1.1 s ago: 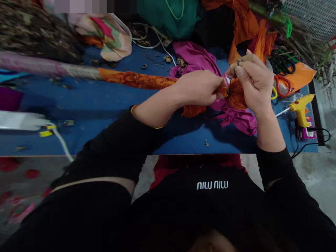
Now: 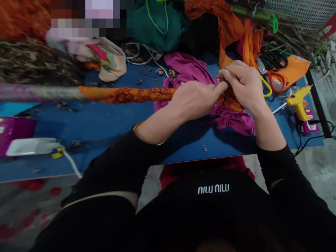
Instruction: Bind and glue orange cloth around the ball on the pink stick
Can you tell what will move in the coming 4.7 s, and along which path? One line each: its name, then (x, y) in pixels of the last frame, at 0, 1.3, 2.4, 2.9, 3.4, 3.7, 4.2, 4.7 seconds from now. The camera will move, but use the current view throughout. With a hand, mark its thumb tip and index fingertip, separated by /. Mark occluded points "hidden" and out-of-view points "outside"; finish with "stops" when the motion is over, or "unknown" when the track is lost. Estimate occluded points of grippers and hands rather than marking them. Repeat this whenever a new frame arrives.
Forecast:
pink stick with orange cloth-wrapped ball: (103, 94) (110, 95) (139, 105) (131, 108) (128, 110) (125, 108) (123, 109) (115, 108)
small spool of thin binding wire: (223, 74) hidden (220, 86) (230, 66) (225, 72) (225, 66) (226, 64) (222, 66)
left hand: (212, 94)/(221, 84) (203, 67)/(210, 52) (211, 79)/(210, 65) (213, 84)/(211, 73) (213, 86)/(213, 80) (214, 91)/(214, 86) (214, 91)/(215, 85) (213, 95)/(216, 85)

